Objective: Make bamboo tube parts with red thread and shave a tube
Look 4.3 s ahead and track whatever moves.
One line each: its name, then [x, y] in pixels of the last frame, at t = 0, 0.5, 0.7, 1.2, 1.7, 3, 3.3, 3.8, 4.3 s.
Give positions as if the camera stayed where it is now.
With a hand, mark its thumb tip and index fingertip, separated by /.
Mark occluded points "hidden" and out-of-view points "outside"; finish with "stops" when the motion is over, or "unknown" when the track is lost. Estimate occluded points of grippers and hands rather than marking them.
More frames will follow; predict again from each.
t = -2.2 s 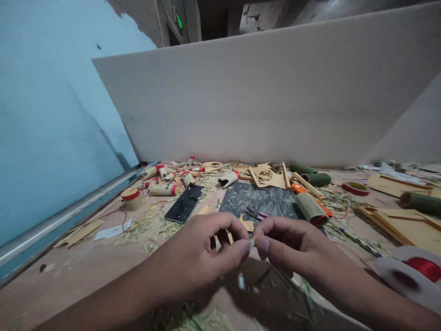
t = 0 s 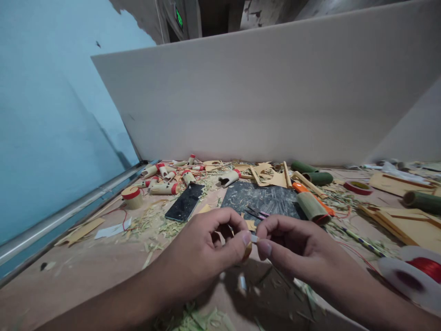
left hand: [254, 233]/[250, 243] [253, 236]/[250, 243] [251, 237]/[248, 235] [252, 244]/[257, 246] [249, 244]/[258, 246] [244, 242]/[248, 248] [241, 240]/[246, 244] [245, 244]/[252, 249] [244, 239]/[250, 247]
right hand: [251, 244]/[259, 251] [251, 248]/[259, 254] [250, 244]/[258, 252] [251, 244]/[257, 253] [251, 245]/[258, 252] [256, 243]/[264, 253] [256, 239]/[263, 251] [259, 244]/[268, 255] [262, 219]/[275, 253]

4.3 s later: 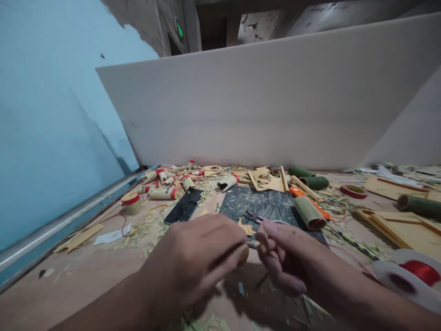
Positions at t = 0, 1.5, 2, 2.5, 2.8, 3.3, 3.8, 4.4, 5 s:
short bamboo tube with red band and tan cap: [243, 257] [248, 232] [248, 232] [248, 233] [248, 232] [248, 233] [247, 235] [246, 234] [243, 237]
left hand: [240, 244]/[246, 252] [241, 237]/[235, 246] [244, 240]/[234, 249] [244, 240]/[234, 249] [245, 240]/[233, 249] [246, 239]/[233, 237] [249, 232]/[233, 237] [245, 235]/[232, 238] [245, 238]/[232, 237]
right hand: [257, 223]/[271, 256] [253, 216]/[249, 220] [253, 219]/[247, 223] [253, 220]/[248, 223] [252, 219]/[248, 223] [253, 219]/[248, 223] [251, 223]/[247, 227] [252, 222]/[247, 225] [251, 227]/[248, 221]

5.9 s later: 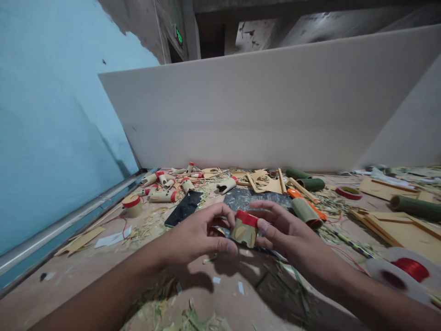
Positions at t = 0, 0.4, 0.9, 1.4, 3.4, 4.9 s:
short bamboo tube with red band and tan cap: [245, 229] [244, 229] [221, 203] [240, 244] [235, 256] [242, 260]
left hand: [241, 248]/[232, 229] [241, 234]/[235, 220] [222, 203]/[223, 194] [225, 253]/[243, 233] [233, 280]/[242, 247] [240, 276]/[246, 253]
right hand: [256, 218]/[249, 209] [251, 226]/[245, 210] [253, 226]/[249, 232] [254, 283]/[243, 300] [311, 158]/[311, 157] [237, 240]/[242, 252]

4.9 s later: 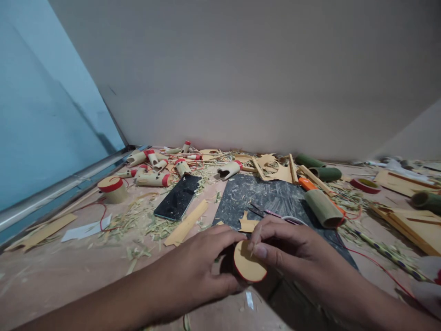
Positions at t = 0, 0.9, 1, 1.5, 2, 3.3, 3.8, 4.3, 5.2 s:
thin pointed pick: [251, 252] [251, 253] [251, 253] [250, 253] hidden [250, 251] [255, 244] [261, 236] hidden
left hand: [248, 287]/[255, 256] [253, 245]/[257, 252] [256, 247]/[259, 254] [255, 246]/[258, 251] [258, 249]/[261, 255] [257, 293]/[254, 254] [258, 295]/[253, 257] [247, 282]/[252, 245] [259, 305]/[258, 262]
right hand: [248, 245]/[252, 259] [248, 252]/[244, 264] [247, 253]/[246, 268] [257, 261]/[247, 233] [254, 253]/[254, 262] [270, 238]/[262, 234] [253, 257]/[252, 274] [285, 235]/[271, 245] [257, 261]/[257, 275]

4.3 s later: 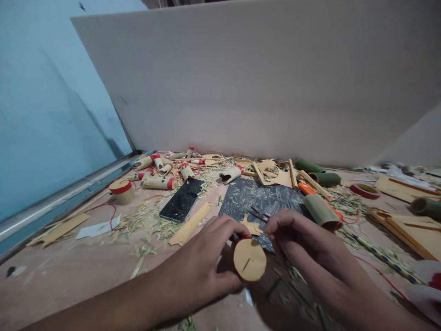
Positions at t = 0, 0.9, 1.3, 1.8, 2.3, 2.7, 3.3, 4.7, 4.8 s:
short bamboo tube with red band and tan cap: [249, 261] [250, 268] [250, 270] [253, 271] [254, 272] [244, 245] [231, 222] [235, 236] [235, 236]
thin pointed pick: [260, 236] hidden hidden [256, 262] [280, 233] [267, 220] [257, 226] hidden hidden
left hand: [247, 279]/[251, 245] [257, 300]/[257, 261] [263, 310]/[258, 255] [262, 307]/[255, 262] [263, 306]/[257, 264] [242, 263]/[252, 233] [228, 210]/[236, 211] [246, 240]/[238, 225] [244, 240]/[237, 226]
right hand: [282, 235]/[269, 244] [256, 260]/[256, 272] [257, 263]/[255, 276] [262, 255]/[262, 271] [291, 227]/[289, 234] [273, 229]/[270, 237] [265, 234]/[253, 230] [343, 151]/[340, 151] unknown

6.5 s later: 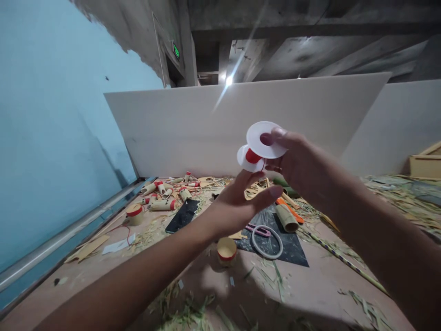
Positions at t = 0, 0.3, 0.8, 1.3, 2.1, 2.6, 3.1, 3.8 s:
white spool of red thread: [257, 151] [286, 145] [281, 179] [267, 209] [264, 211] [269, 230] [256, 258] [255, 259]
left hand: [280, 190]/[274, 165] [257, 170]/[260, 181] [229, 174]/[231, 184] [214, 180]/[212, 190] [207, 177]/[208, 186] [215, 188]/[213, 198] [222, 194]/[217, 206] [226, 190]/[223, 204]
right hand: [269, 129]/[252, 142] [300, 128]/[293, 131] [284, 170]/[272, 173] [269, 198]/[257, 203] [267, 202]/[255, 206] [275, 245]/[256, 213] [270, 295]/[241, 245] [251, 228]/[254, 229]

